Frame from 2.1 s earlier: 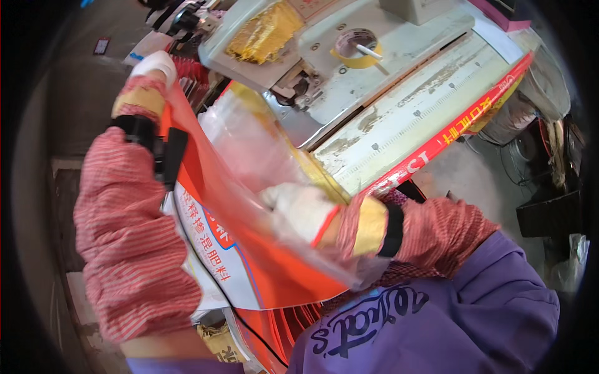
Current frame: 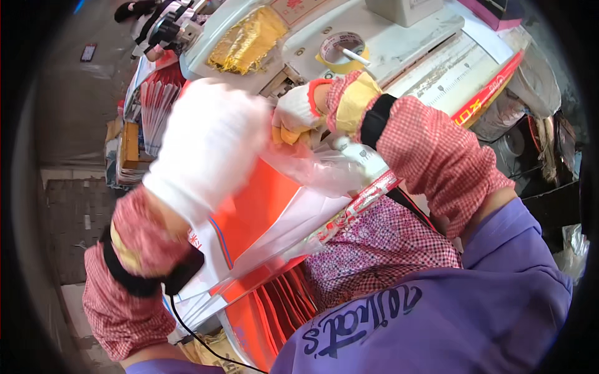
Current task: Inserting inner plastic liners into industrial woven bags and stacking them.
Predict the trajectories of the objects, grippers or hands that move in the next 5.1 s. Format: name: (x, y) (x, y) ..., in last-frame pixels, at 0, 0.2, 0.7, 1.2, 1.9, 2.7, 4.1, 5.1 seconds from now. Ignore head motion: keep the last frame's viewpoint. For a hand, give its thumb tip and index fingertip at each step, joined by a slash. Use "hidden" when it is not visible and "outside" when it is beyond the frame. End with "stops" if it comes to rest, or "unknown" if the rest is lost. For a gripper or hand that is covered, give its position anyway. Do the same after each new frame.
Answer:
orange and white woven bag with clear liner: (251, 206) (221, 155) (215, 190) (233, 207) (230, 223) (223, 182) (225, 165) (151, 168)
left hand: (250, 127)/(239, 132) (314, 246)/(323, 225) (260, 334)/(254, 328) (344, 340)/(332, 336) (326, 344)/(326, 342) (344, 285)/(327, 283) (254, 267)/(250, 260) (154, 241)/(152, 239)
right hand: (292, 141)/(280, 140) (296, 145)/(276, 141) (287, 149)/(284, 143) (312, 226)/(307, 218) (290, 167)/(296, 162) (348, 146)/(354, 150) (323, 161)/(328, 161) (261, 157)/(252, 140)

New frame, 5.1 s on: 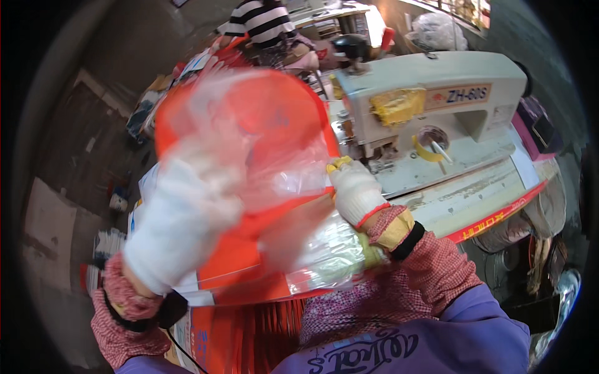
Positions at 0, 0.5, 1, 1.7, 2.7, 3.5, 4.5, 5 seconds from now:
orange and white woven bag with clear liner: (248, 140) (209, 159) (185, 180) (221, 256) (212, 308) (173, 362) (225, 342) (225, 348)
left hand: (227, 207)/(229, 204) (191, 211)/(186, 188) (135, 213)/(132, 196) (169, 284)/(170, 276) (237, 358)/(255, 346) outside outside outside
right hand: (335, 190)/(333, 172) (346, 183)/(341, 182) (380, 203)/(373, 191) (282, 115)/(280, 106) (335, 222)/(314, 202) (209, 287)/(202, 281) (268, 271)/(269, 258) (272, 284)/(272, 275)

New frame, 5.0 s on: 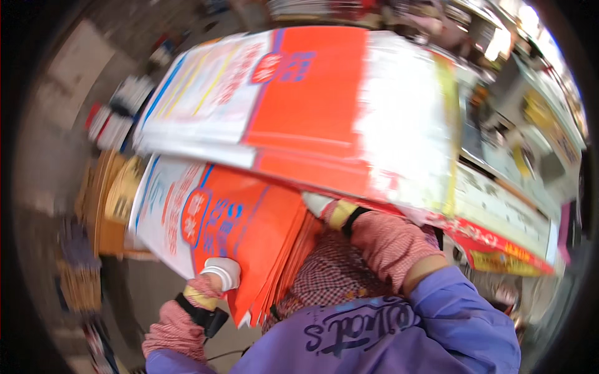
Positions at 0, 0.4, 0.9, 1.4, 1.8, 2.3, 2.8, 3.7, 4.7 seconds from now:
orange and white woven bag with clear liner: (220, 224) (253, 226) stops
orange and white woven bag with clear liner: (271, 79) (271, 79) (296, 70) (292, 77) (292, 76) (283, 94) (290, 146) (276, 155) (335, 126)
left hand: (237, 278)/(232, 275) (380, 114)/(375, 105) (370, 114)/(368, 115) (376, 100)/(370, 98) (331, 46)/(326, 48) (313, 205)/(315, 200) (385, 60)/(392, 47) (364, 43)/(369, 40) outside
right hand: (306, 182)/(310, 173) (319, 196)/(318, 183) (417, 94)/(411, 109) (385, 94)/(387, 104) (388, 101)/(394, 101) (365, 70)/(364, 65) (346, 68)/(336, 60) (321, 113)/(326, 90) (442, 176)/(454, 162)

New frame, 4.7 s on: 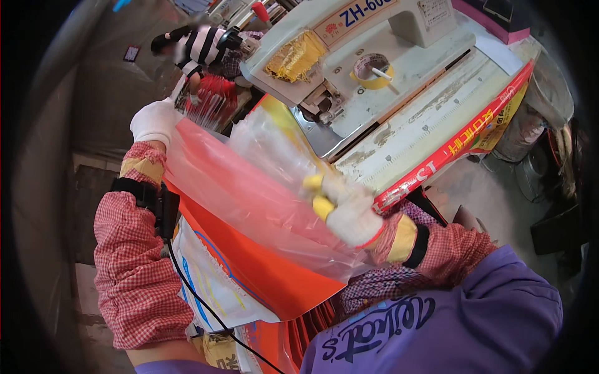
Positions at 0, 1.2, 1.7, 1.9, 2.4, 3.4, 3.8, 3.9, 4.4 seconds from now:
orange and white woven bag with clear liner: (253, 243) (312, 226) (312, 224) (303, 218) (293, 190) (277, 164) (265, 174) (258, 178) (291, 193)
left hand: (170, 110)/(166, 110) (272, 118)/(272, 115) (290, 115)/(293, 113) (292, 127)/(295, 125) (247, 89)/(255, 84) (260, 240)/(284, 234) (269, 258)/(267, 252) (252, 275)/(226, 272) (368, 316)/(366, 311)
right hand: (311, 211)/(310, 190) (370, 221)/(366, 212) (403, 222)/(391, 200) (414, 228)/(407, 217) (335, 153)/(339, 154) (334, 151)/(328, 144) (329, 150)/(329, 142) (329, 152)/(331, 145) (365, 245)/(370, 243)

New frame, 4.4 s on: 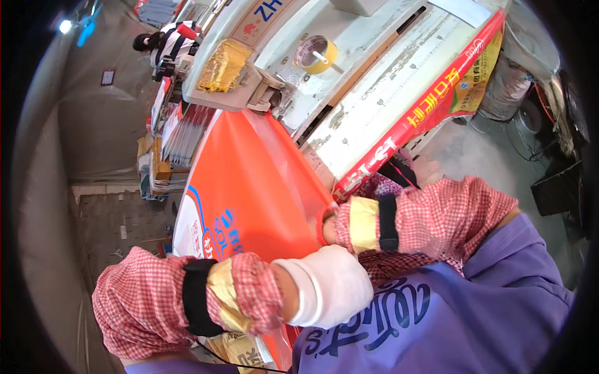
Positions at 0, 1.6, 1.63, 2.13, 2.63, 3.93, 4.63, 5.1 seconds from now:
orange and white woven bag with clear liner: (248, 192) (216, 163) (219, 160) (215, 177) (235, 180) (231, 172) (212, 156) (196, 154)
left hand: (332, 304)/(329, 300) (246, 238)/(242, 232) (236, 237)/(232, 229) (315, 265)/(311, 257) (185, 175)/(186, 156) (282, 262)/(267, 250) (303, 158)/(299, 158) (227, 189)/(224, 192)
right hand: (333, 230)/(340, 228) (307, 150)/(304, 154) (303, 159)/(298, 162) (301, 156)/(296, 162) (286, 145)/(289, 141) (313, 170)/(313, 160) (292, 138)/(286, 131) (279, 166)/(264, 140)

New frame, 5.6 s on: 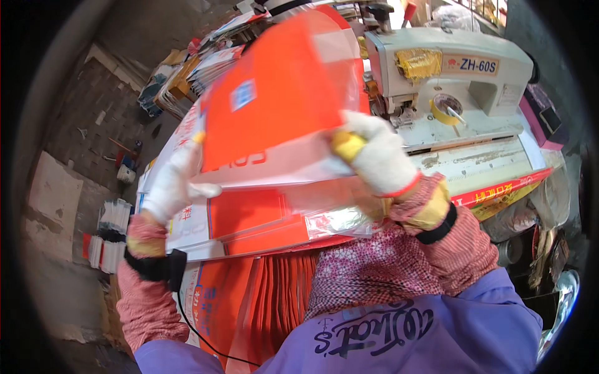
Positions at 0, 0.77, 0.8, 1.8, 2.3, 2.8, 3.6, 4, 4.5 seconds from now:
orange and white woven bag with clear liner: (262, 112) (248, 196) (233, 204) (163, 302) (223, 308) (229, 315) (241, 302) stops
orange and white woven bag with clear liner: (220, 206) (220, 206) (220, 206) (220, 206) (220, 206) (220, 206) (220, 206) (223, 171) (231, 174)
left hand: (204, 175)/(198, 129) (170, 254)/(171, 250) (178, 255)/(181, 252) (186, 362)/(186, 354) (251, 360)/(269, 357) (270, 364)/(278, 373) (260, 246)/(250, 246) (295, 176)/(293, 175) (294, 205)/(294, 205)
right hand: (338, 136)/(332, 134) (288, 255)/(263, 236) (286, 195)/(265, 172) (231, 237)/(231, 229) (268, 247)/(266, 237) (269, 248)/(265, 240) (308, 277)/(293, 266) (325, 183)/(317, 183) (316, 145)/(323, 154)

